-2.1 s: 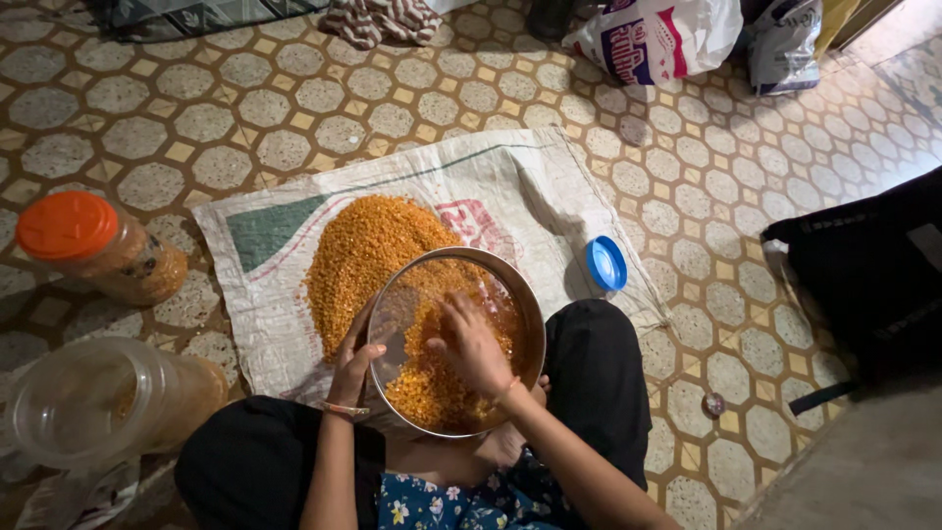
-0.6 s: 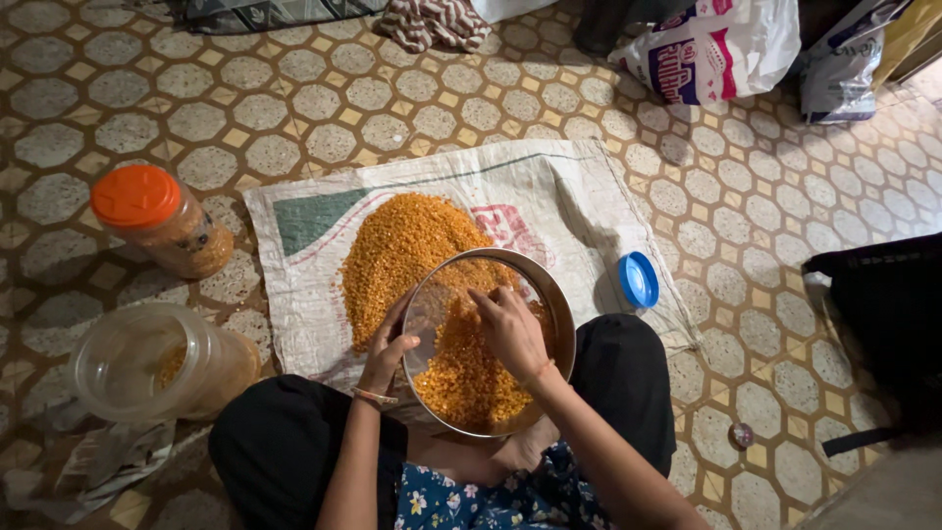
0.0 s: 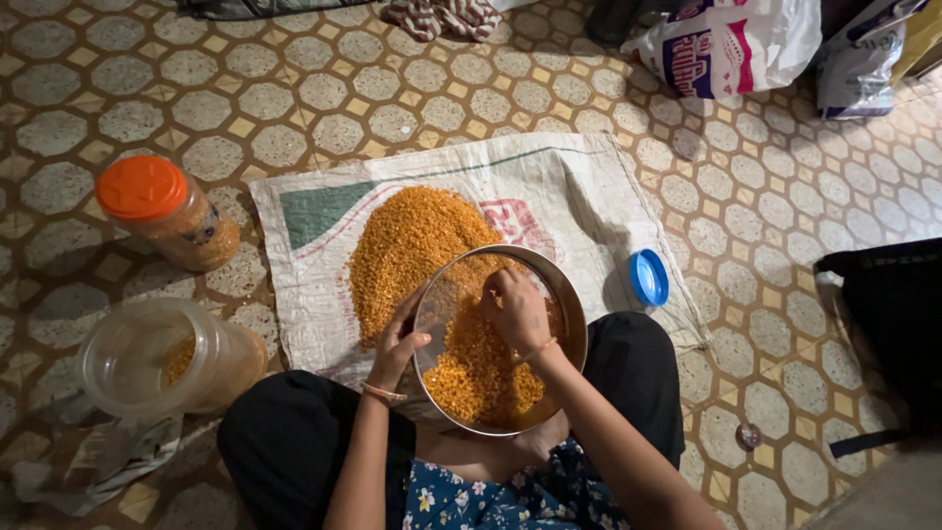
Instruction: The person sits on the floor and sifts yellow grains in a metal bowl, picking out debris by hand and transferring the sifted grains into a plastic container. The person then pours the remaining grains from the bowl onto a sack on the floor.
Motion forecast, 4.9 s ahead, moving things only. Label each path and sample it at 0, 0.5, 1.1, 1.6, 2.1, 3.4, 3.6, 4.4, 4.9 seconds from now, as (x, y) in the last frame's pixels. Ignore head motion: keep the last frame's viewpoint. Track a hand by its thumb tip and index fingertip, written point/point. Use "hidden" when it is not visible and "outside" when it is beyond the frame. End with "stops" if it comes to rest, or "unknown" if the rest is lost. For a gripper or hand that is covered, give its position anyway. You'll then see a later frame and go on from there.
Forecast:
right hand: (485, 296)/(489, 288) (513, 321)/(507, 300) (462, 387)/(439, 376) (549, 310)/(555, 309) (510, 354)/(508, 346) (532, 390)/(516, 375) (506, 387)/(485, 369) (526, 340)/(529, 338) (576, 337)/(585, 329)

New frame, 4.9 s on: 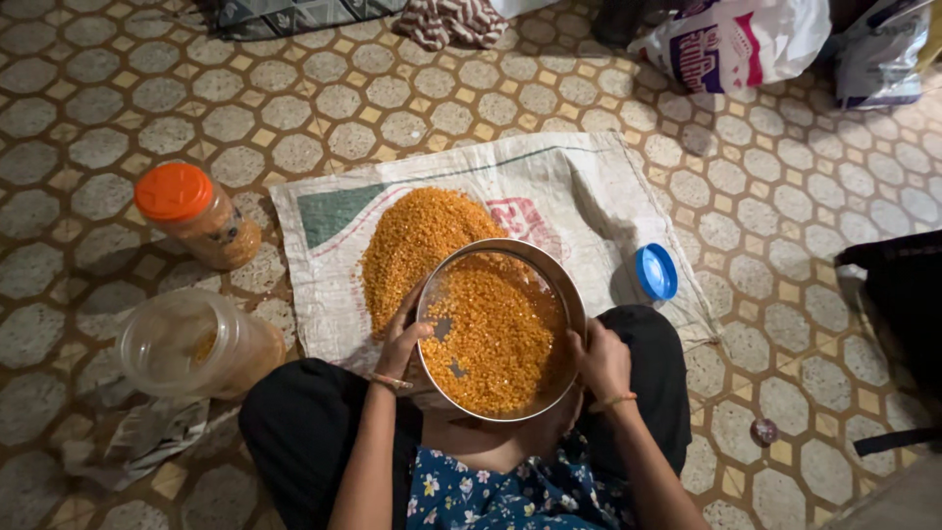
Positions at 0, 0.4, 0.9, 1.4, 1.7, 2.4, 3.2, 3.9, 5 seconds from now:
round metal sieve bowl: (500, 330) (498, 346) (506, 359) (489, 358) (493, 356) stops
right hand: (571, 333)/(580, 325) (522, 262)/(519, 257) (458, 287)/(454, 276) (489, 328)/(487, 312) (495, 322)/(492, 302) (475, 376)/(469, 369) (516, 328)/(517, 302) (519, 361)/(513, 353) (494, 337)/(504, 299)

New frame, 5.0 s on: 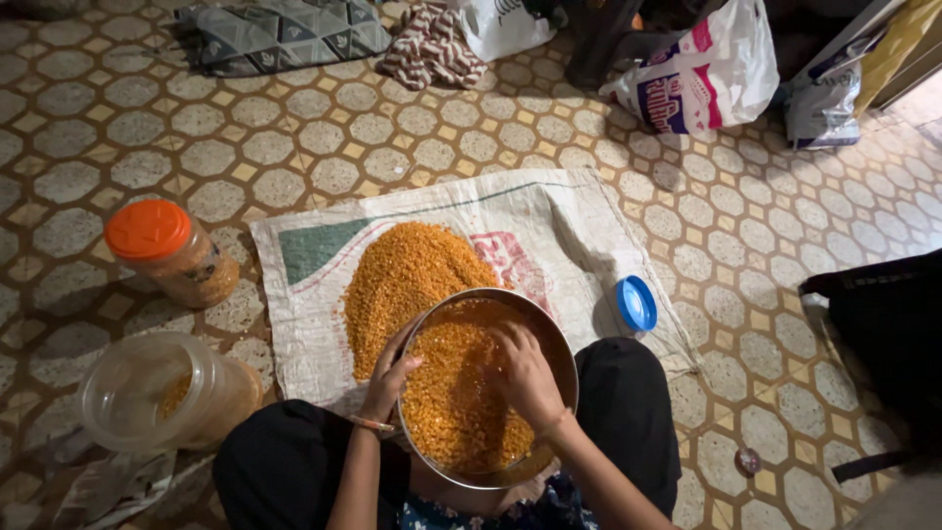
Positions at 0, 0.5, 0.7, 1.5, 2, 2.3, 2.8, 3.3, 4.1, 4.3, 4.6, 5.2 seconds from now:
right hand: (484, 369)/(494, 331) (421, 417)/(414, 406) (460, 395)/(453, 386) (461, 398)/(466, 386) (477, 376)/(474, 360) (448, 361)/(454, 321) (492, 390)/(498, 355) (480, 354)/(519, 323) (496, 370)/(489, 360) (499, 367)/(502, 361) (485, 380)/(486, 369) (456, 400)/(442, 394)

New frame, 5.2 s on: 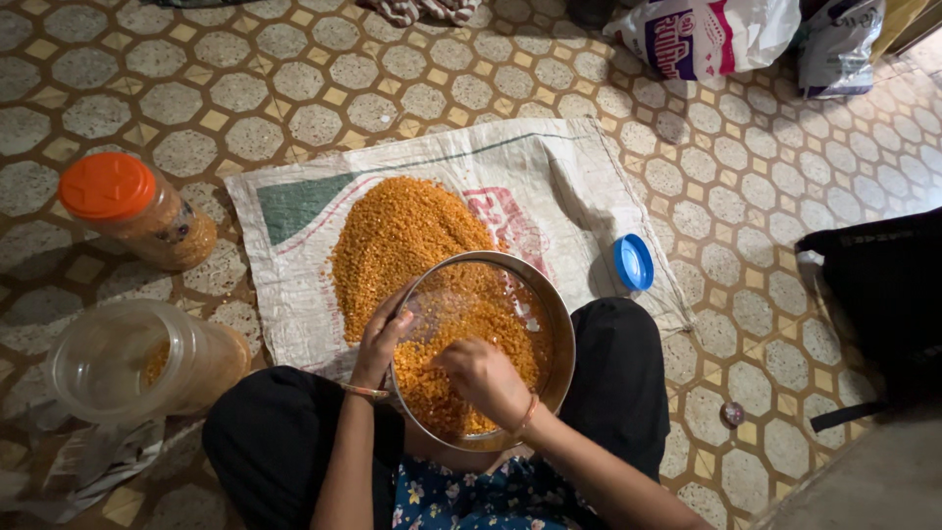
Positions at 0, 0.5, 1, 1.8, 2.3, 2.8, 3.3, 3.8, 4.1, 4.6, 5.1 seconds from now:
right hand: (450, 365)/(435, 358) (460, 290)/(462, 287) (453, 286)/(459, 281) (262, 233)/(261, 233) (448, 406)/(428, 398) (501, 303)/(491, 269) (482, 332)/(480, 318) (452, 333)/(456, 324) (450, 333)/(462, 323) (470, 307)/(467, 299) (499, 328)/(497, 317)

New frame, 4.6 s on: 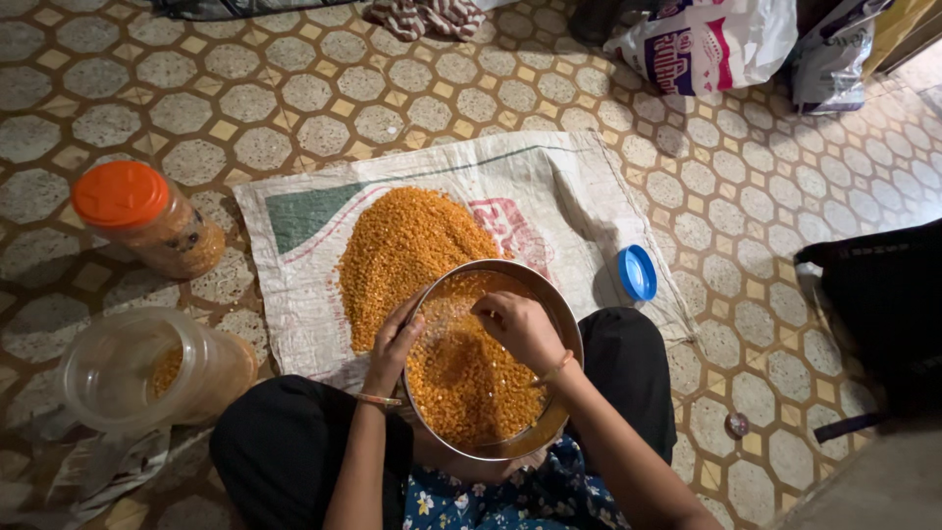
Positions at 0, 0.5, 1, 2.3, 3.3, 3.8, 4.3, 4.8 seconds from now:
right hand: (480, 317)/(477, 308) (508, 337)/(507, 327) (503, 384)/(487, 378) (526, 403)/(519, 399) (512, 419)/(497, 421) (503, 423)/(488, 425) (513, 319)/(504, 286) (496, 399)/(482, 387)

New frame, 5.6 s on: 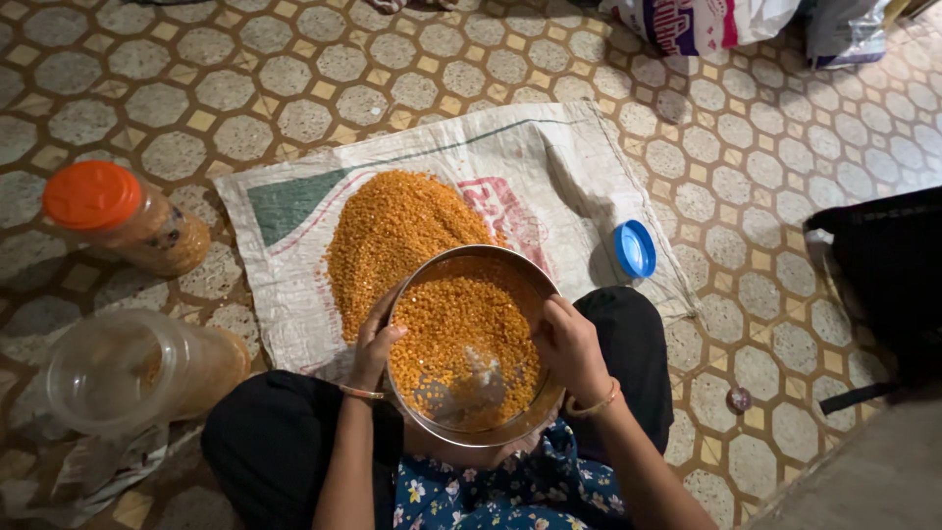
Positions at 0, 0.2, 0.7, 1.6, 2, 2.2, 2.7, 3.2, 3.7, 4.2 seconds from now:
right hand: (532, 325)/(539, 321) (500, 338)/(496, 310) (469, 381)/(451, 365) (461, 398)/(457, 384) (451, 382)/(450, 368) (450, 380)/(453, 369) (442, 368)/(447, 369) (446, 318)/(450, 318) (254, 269)/(253, 268) (327, 239)/(319, 231)

